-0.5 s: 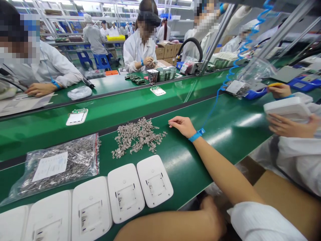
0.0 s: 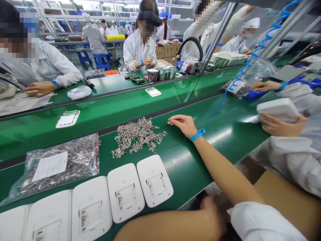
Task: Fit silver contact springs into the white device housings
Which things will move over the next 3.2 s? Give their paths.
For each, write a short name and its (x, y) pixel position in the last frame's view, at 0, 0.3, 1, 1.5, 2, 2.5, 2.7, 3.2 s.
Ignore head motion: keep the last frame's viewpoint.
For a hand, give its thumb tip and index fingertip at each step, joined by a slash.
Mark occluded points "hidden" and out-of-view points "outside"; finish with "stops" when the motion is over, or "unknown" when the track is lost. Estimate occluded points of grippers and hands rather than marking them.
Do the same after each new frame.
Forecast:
left hand: (216, 228)/(216, 210) (226, 208)/(221, 219) (214, 202)/(219, 211) (226, 228)/(212, 211) (226, 203)/(231, 221) (196, 178)/(209, 182) (205, 220)/(214, 209) (222, 229)/(217, 212)

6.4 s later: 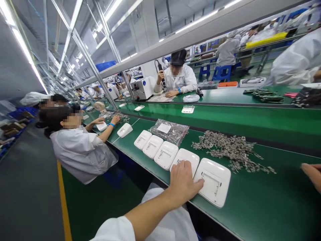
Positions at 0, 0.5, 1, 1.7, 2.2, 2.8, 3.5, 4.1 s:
white device housing: (212, 181) (183, 164) (177, 158) (176, 154) stops
white device housing: (185, 163) (165, 153) (158, 149) stops
white device housing: (166, 155) (151, 146) (145, 143) (149, 140) stops
white device housing: (152, 146) (141, 139) (137, 136) hidden hidden (143, 136) stops
white device housing: (142, 139) (134, 134) (131, 132) hidden hidden hidden hidden hidden
white device housing: hidden hidden hidden hidden outside (300, 198) (292, 193) (289, 193)
left hand: (202, 181)/(192, 172) (174, 162)/(167, 158) (176, 152)/(172, 149) (310, 194)/(297, 193) (308, 192)/(294, 190) (280, 179)/(271, 172) (285, 181)/(273, 177) (285, 182)/(274, 179)

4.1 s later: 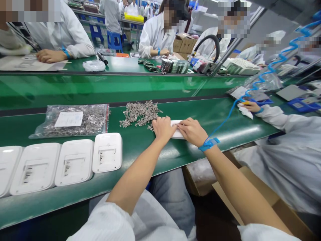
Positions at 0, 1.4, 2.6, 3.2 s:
white device housing: (176, 129) (178, 128) (177, 127) (181, 126)
right hand: (177, 127)/(177, 128) (179, 122)/(180, 124) (178, 121)/(181, 123) (196, 107)/(195, 110)

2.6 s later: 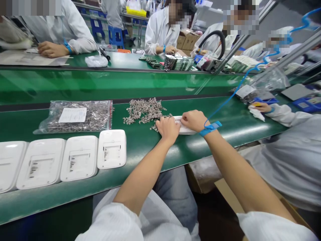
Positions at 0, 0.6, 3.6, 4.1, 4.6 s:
white device housing: (182, 125) (186, 124) (104, 149) stops
left hand: (176, 122)/(174, 124) (176, 124)/(174, 126) (143, 126)/(142, 133) (171, 126)/(170, 125) (167, 121)/(165, 119)
right hand: (183, 119)/(185, 121) (200, 105)/(199, 108) unknown

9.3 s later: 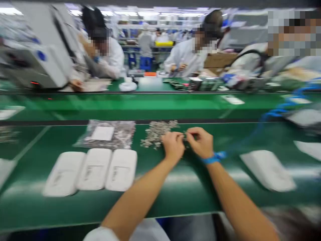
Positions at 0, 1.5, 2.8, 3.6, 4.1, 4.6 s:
white device housing: (270, 170) (270, 170) (284, 176) (220, 174) (222, 175) (218, 173)
left hand: (183, 136)/(185, 137) (183, 136)/(184, 138) (200, 147)/(201, 148) (212, 170)/(208, 159) (215, 180)/(214, 172) (216, 179)/(214, 175)
right hand: (183, 131)/(183, 130) (188, 135)/(189, 136) (248, 157)/(243, 157) (227, 165)/(225, 165) (218, 160)/(219, 161) (223, 170)/(214, 166)

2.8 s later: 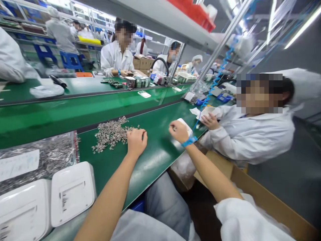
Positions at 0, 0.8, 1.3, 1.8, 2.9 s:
white device housing: (183, 129) (160, 144) stops
left hand: (145, 132)/(146, 133) (157, 145)/(153, 139) (160, 150)/(159, 146) (160, 149)/(159, 148) (162, 149)/(158, 147)
right hand: (170, 127)/(169, 128) (163, 136)/(162, 138) (159, 136)/(159, 137) (162, 141)/(157, 141) (161, 138)/(161, 140)

